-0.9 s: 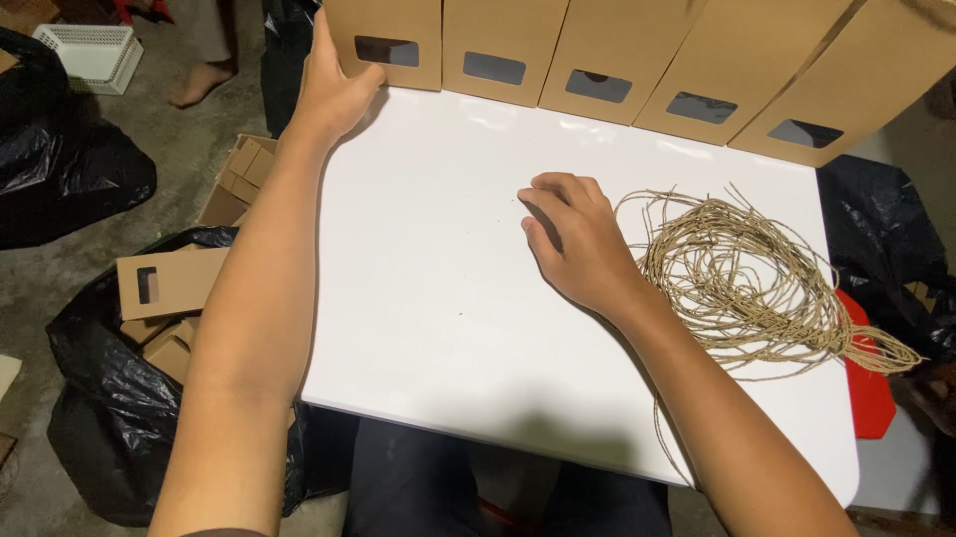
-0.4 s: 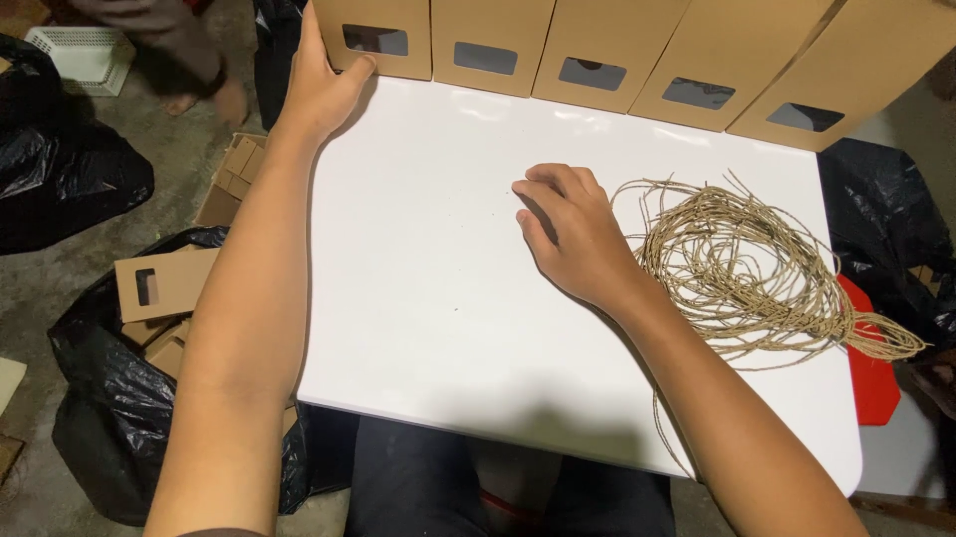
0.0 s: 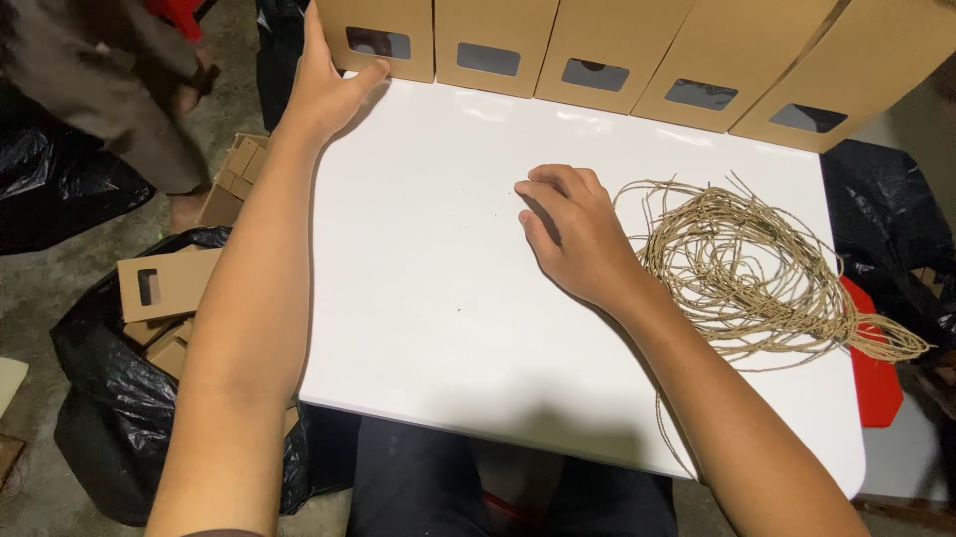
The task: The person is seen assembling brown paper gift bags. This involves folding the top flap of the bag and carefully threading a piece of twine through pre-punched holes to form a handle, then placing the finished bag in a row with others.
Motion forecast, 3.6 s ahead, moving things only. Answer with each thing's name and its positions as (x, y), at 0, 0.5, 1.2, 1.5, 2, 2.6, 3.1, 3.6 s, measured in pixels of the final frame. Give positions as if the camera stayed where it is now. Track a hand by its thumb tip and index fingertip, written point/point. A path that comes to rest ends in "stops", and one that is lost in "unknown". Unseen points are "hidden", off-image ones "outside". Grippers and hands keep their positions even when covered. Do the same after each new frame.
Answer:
brown paper gift bag with window: (376, 34) (379, 35) (379, 10) stops
left hand: (384, 64)/outside (396, 72)/outside (390, 74)/(305, 12) (393, 75)/(309, 19) (401, 85)/(360, 91) (401, 94)/(361, 103) (400, 94)/(360, 100) (392, 94)/(377, 112)
right hand: (528, 217)/(517, 193) (528, 217)/(517, 194) (528, 217)/(517, 193) (529, 218)/(518, 193) (585, 169)/(583, 156) (610, 200)/(629, 187) (624, 195)/(624, 184) (622, 186)/(615, 183)

